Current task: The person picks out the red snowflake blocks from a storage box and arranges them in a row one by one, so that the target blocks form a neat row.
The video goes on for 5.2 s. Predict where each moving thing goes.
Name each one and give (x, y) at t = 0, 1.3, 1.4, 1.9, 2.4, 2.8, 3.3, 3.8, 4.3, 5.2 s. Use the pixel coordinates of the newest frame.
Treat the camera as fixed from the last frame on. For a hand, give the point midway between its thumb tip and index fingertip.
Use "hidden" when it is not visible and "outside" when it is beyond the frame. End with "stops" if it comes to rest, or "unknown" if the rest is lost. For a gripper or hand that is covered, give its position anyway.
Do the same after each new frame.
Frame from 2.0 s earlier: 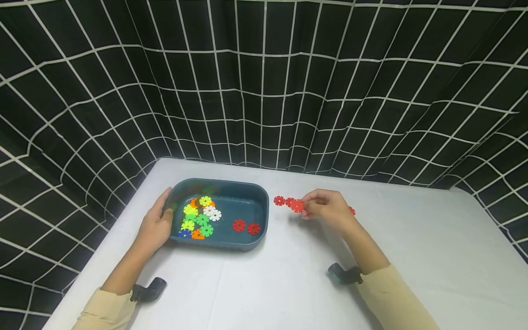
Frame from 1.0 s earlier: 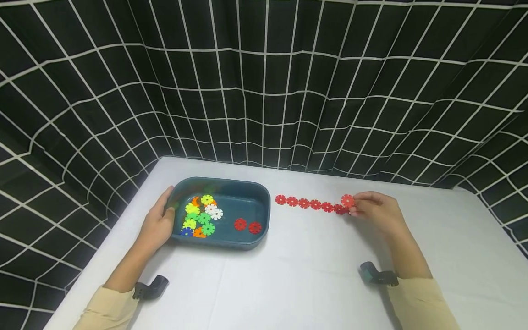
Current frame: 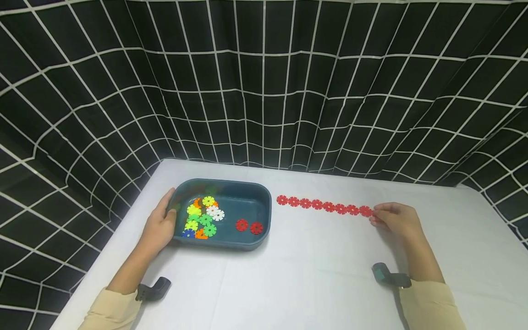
right hand: (381, 209) (375, 209) (374, 208) (325, 201) (245, 232) (247, 231) (252, 232) (249, 233) (245, 228) (256, 216)

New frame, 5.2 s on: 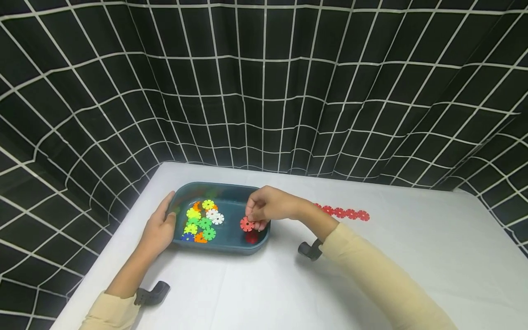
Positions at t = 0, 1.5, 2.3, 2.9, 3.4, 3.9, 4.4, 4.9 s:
red snowflake block: (247, 224) (311, 205) (352, 212) (375, 215) stops
right hand: (255, 219) (318, 202) (360, 208) (384, 213) (385, 216) (322, 190) (245, 238) (256, 239)

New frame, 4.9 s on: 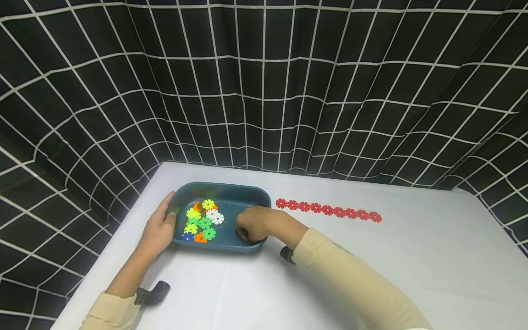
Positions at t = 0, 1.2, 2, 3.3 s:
red snowflake block: hidden (239, 224) (293, 210) (387, 216)
right hand: (256, 238) (246, 219) (303, 206) (396, 214)

